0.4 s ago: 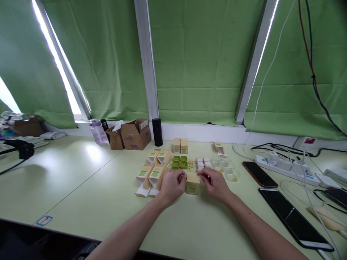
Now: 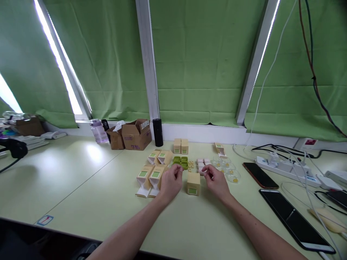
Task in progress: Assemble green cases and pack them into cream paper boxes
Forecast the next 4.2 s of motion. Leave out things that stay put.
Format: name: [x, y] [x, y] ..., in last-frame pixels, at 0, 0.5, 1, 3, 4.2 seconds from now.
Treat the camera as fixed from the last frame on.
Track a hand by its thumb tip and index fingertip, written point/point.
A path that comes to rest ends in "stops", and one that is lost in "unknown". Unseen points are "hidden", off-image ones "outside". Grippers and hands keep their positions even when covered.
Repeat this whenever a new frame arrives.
cream paper box with green label: [194, 183] [193, 184] [192, 178] [191, 145] [192, 144]
left hand: [181, 169]/[183, 173] [178, 173]/[181, 170] [178, 171]/[181, 170] [183, 177]/[188, 176] [174, 170]/[178, 167]
right hand: [204, 172]/[202, 173] [197, 185]/[197, 174] [198, 181]/[193, 169] [191, 152]/[193, 149] [193, 183]/[191, 182]

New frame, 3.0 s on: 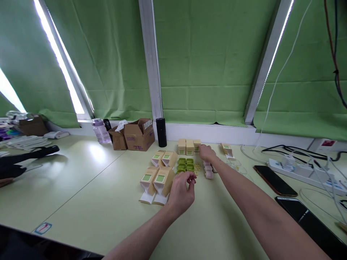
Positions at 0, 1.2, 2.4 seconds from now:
small green case: hidden [183, 175] [200, 178]
left hand: [190, 182]/[196, 180] [180, 173]/[184, 170] [189, 184]/[199, 184]
right hand: [197, 153]/[199, 149] [201, 188]/[199, 186] [203, 186]/[199, 171]

